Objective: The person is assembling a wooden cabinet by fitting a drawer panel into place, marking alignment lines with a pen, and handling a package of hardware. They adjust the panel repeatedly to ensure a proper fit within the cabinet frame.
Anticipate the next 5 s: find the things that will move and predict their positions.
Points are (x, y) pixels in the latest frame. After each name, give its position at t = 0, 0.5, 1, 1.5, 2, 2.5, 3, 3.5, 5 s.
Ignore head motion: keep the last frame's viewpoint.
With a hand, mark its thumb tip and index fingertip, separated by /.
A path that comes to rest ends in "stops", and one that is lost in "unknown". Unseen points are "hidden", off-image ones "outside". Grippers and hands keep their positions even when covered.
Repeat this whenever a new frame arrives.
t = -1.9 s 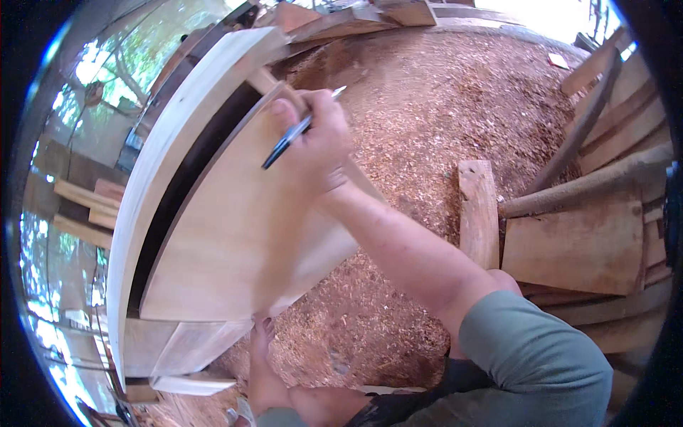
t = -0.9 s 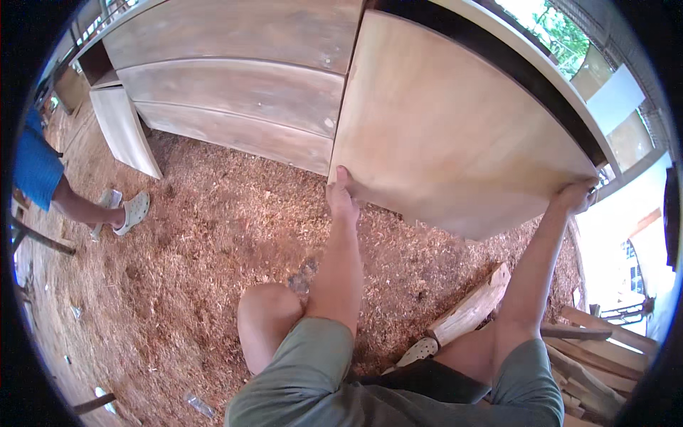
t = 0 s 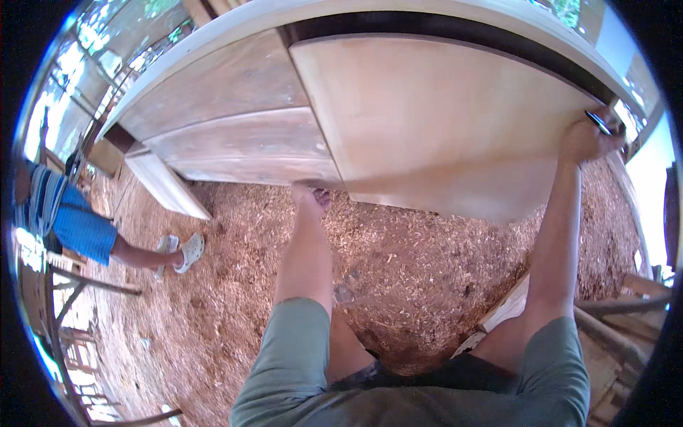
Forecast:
light wooden cabinet panel: (438, 126) (456, 126) (463, 131) (459, 125) (449, 126) (448, 126) (447, 126) (458, 128) (449, 125)
black marker pen: (600, 124) (589, 124) (597, 127) (604, 141) (606, 138) (605, 136) (605, 136) (602, 137) (607, 134)
left hand: (296, 179)/(311, 184) (293, 168)/(315, 184) (294, 167)/(320, 185) (298, 169)/(326, 182) (308, 166)/(332, 181) (307, 166)/(329, 183) stops
right hand: (606, 107)/(615, 119) (589, 100)/(613, 114) (595, 100)/(607, 107) (595, 110)/(598, 118) (601, 110)/(601, 116) (601, 109)/(602, 115) (602, 110)/(603, 112) (599, 109)/(599, 120) (603, 108)/(601, 122)

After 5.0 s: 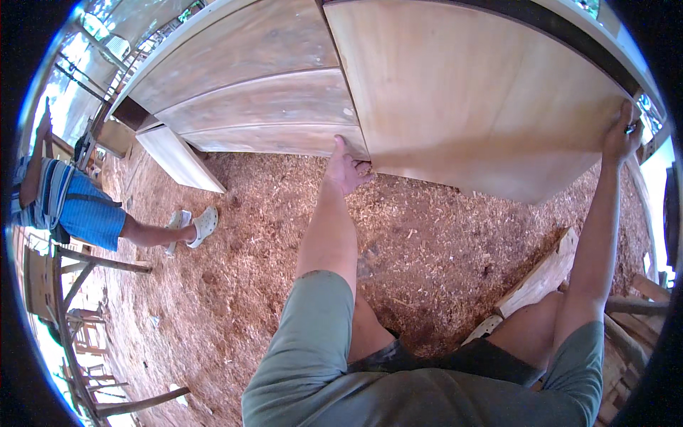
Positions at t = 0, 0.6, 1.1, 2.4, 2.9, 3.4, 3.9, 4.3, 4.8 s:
light wooden cabinet panel: (478, 101) (480, 104) (478, 103) (478, 103) (478, 104) (475, 100) (489, 100) (499, 102) (486, 100)

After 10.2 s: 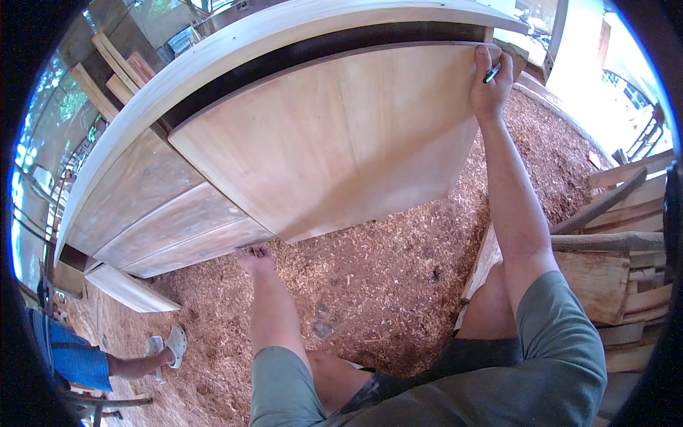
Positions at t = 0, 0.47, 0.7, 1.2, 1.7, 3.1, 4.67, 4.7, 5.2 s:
light wooden cabinet panel: (343, 138) (344, 138) (343, 138) (345, 137) (344, 136) (345, 134) (348, 130) (349, 130) (360, 131)
left hand: (234, 248)/(242, 243) (238, 243)/(244, 241) (237, 245)/(244, 244) (235, 242)/(240, 252) (68, 333)/(101, 323) unknown

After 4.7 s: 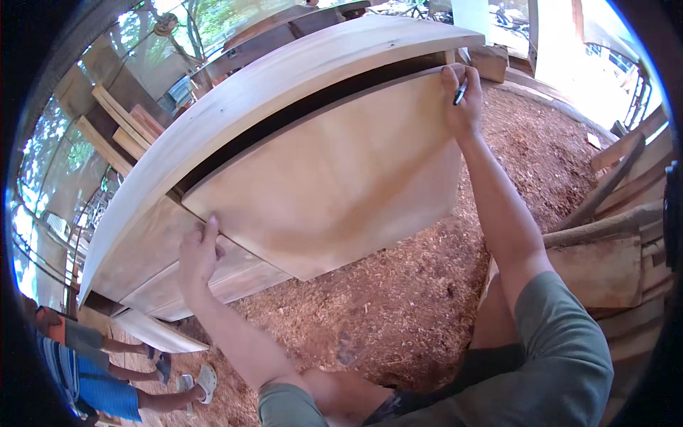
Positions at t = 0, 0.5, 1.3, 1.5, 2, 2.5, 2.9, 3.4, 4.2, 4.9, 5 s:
light wooden cabinet panel: (337, 176) (348, 175) (335, 180) (334, 180) (331, 180) (330, 179) (330, 181) (330, 180) (330, 180) (352, 171) (361, 163)
black marker pen: (461, 92) (457, 94) (460, 92) (463, 91) (463, 91) (463, 90) (461, 91) (462, 91) (463, 90) (446, 98) (446, 99)
left hand: (214, 216)/(219, 236) (207, 215)/(220, 233) (217, 229)/(220, 237) (213, 226)/(219, 237) (210, 222)/(220, 234) (210, 220)/(224, 238) (210, 222)/(222, 236) (211, 222)/(222, 236) (213, 222)/(221, 237) (287, 27)/(266, 44) (274, 27)/(269, 47)
right hand: (446, 69)/(452, 73) (442, 70)/(452, 71) (446, 68)/(451, 75) (448, 68)/(452, 76) (449, 67)/(452, 73) (445, 68)/(453, 69) (448, 67)/(451, 71) (447, 66)/(452, 72) (446, 68)/(453, 73) (432, 77)/(443, 74) (431, 80)/(442, 74)

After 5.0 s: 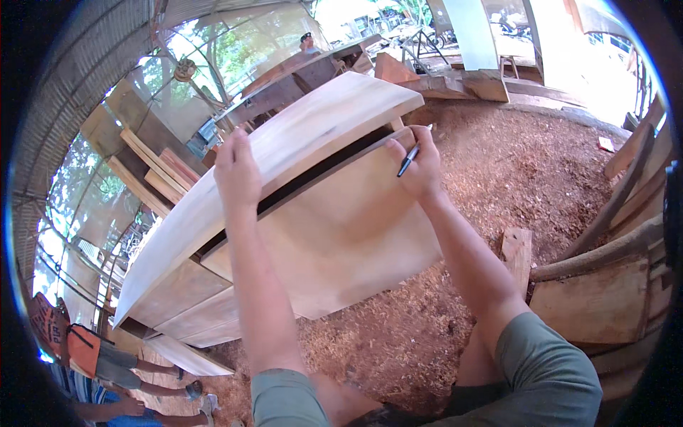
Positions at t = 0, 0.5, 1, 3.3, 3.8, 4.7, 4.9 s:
light wooden cabinet panel: (334, 230) (346, 232) (324, 238) (355, 231) (325, 238) (332, 231) (330, 234)
black marker pen: (410, 158) (407, 157) (429, 150) hidden (425, 139) (426, 174) (426, 170)
red and clear hardware packet: hidden hidden hidden (275, 407) (191, 193) (206, 196) (206, 196)
left hand: (241, 131)/(246, 140) (189, 237)/(179, 228) (213, 261)/(196, 259) (271, 414)/(266, 410) (170, 200)/(167, 203) (184, 213)/(185, 233) (188, 215)/(187, 232)
right hand: (391, 143)/(405, 132) (385, 145)/(400, 133) (403, 134)/(411, 126) (421, 104)/(441, 97) (408, 117)/(414, 130) (406, 149)/(414, 136) (407, 145)/(414, 133)

